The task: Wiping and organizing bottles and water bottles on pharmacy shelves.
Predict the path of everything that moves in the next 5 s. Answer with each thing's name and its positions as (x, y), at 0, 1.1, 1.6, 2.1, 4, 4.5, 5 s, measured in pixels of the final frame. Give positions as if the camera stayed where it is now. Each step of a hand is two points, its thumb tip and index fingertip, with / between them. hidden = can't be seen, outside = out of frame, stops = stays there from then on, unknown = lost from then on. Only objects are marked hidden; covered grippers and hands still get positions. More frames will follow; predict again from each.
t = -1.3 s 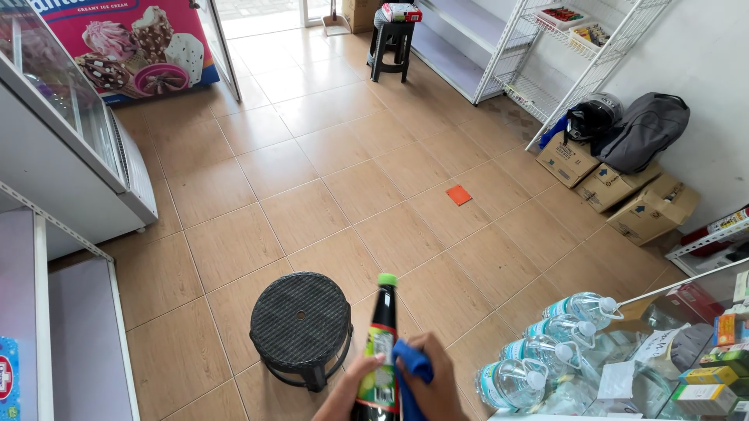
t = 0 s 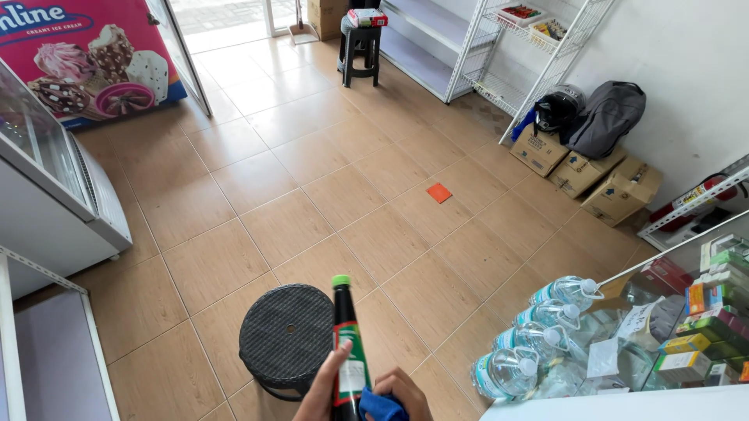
dark sauce bottle with green cap: (348, 357) (331, 360) (355, 359) (324, 360) (378, 362) (382, 365) (377, 380)
blue cleaning cloth: (382, 407) outside (395, 389) (372, 413) (402, 413) (405, 416) outside
left hand: (348, 346)/(358, 353) (317, 346)/(345, 352) (342, 354)/(368, 356) (329, 359)/(333, 352) unknown
right hand: (373, 398)/(383, 386) outside/(352, 407) (382, 381)/(387, 370) (359, 399)/(362, 384) (382, 380)/(368, 351) (385, 382)/(371, 359) (380, 397)/(365, 369)

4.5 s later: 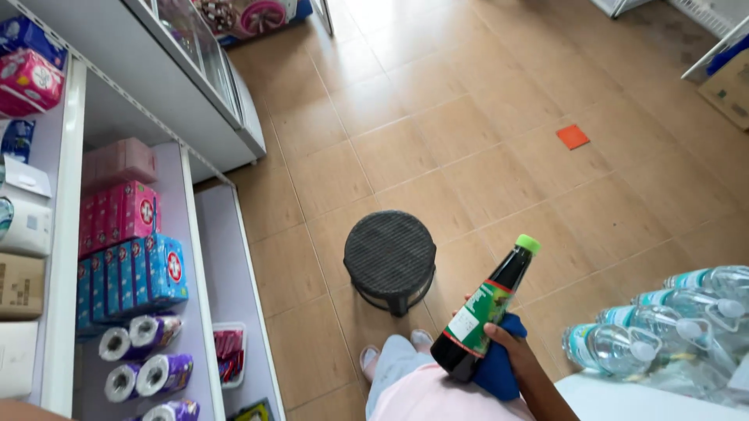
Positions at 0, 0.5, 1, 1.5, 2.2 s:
dark sauce bottle with green cap: (483, 310) (477, 323) (436, 323) (409, 308) (402, 309)
blue cleaning cloth: (500, 363) (500, 374) (474, 359) (446, 356) (448, 329)
right hand: (485, 327)/(472, 301) (479, 339)/(466, 309) (442, 337)/(442, 309) (425, 347)/(439, 324) (424, 321)/(444, 312)

